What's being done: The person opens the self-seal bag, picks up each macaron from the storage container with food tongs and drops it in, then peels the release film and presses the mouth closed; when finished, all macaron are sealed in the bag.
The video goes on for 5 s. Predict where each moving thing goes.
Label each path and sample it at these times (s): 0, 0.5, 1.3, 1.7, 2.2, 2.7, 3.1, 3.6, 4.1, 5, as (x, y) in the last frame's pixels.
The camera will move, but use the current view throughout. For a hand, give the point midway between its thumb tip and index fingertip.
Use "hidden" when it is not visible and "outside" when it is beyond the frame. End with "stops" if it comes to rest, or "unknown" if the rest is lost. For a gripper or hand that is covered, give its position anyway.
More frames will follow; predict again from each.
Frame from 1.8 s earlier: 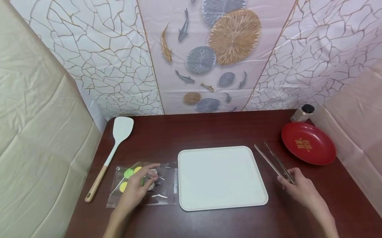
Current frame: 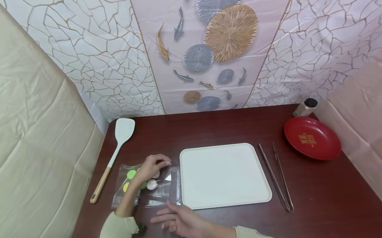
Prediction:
clear self-seal bag of macarons: (147, 185) (147, 183) (145, 181) (145, 183) (151, 184) (154, 174) (154, 174) (156, 174) (155, 178) (155, 180)
left hand: (175, 163) (170, 161) (163, 158) (150, 157) (141, 156) (135, 163) (132, 165) (133, 163) (140, 164) (145, 167)
right hand: (165, 208) (163, 203) (163, 198) (164, 195) (178, 177) (182, 166) (182, 165) (181, 153) (141, 167) (146, 165)

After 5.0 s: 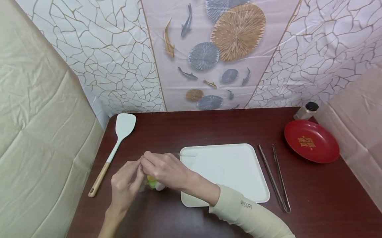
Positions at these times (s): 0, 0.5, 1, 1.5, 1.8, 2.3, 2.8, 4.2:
thin clear release film strip: hidden hidden hidden (161, 161) (177, 161) (197, 160) (216, 161) (276, 189)
left hand: (148, 163) (148, 166) (144, 163) (142, 163) (142, 162) stops
right hand: (149, 162) (152, 163) (162, 161) (182, 161) (198, 160) (222, 158) (248, 160) (280, 165)

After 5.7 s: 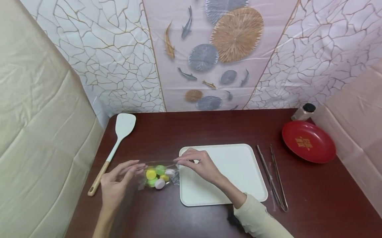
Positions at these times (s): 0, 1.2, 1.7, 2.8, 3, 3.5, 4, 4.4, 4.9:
clear self-seal bag of macarons: (158, 175) (158, 174) (158, 173) (154, 179) (155, 178) (157, 177) (154, 200) (153, 210) (157, 190)
left hand: (141, 164) (138, 168) (144, 168) (140, 166) (137, 168) (136, 169) (134, 183) (133, 193) (142, 166)
right hand: (181, 161) (183, 163) (185, 162) (152, 171) (156, 170) (182, 165) (186, 188) (184, 189) (180, 161)

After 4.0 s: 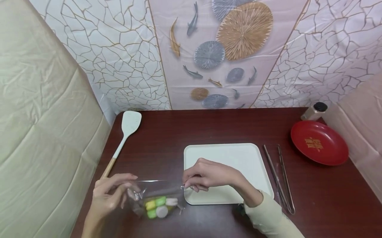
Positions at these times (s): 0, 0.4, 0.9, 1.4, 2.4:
clear self-seal bag of macarons: (158, 198) (158, 208) (161, 187) (158, 177) (159, 173)
left hand: (139, 181) (138, 191) (147, 164) (149, 155) (149, 156)
right hand: (190, 187) (188, 188) (184, 160) (185, 152) (185, 141)

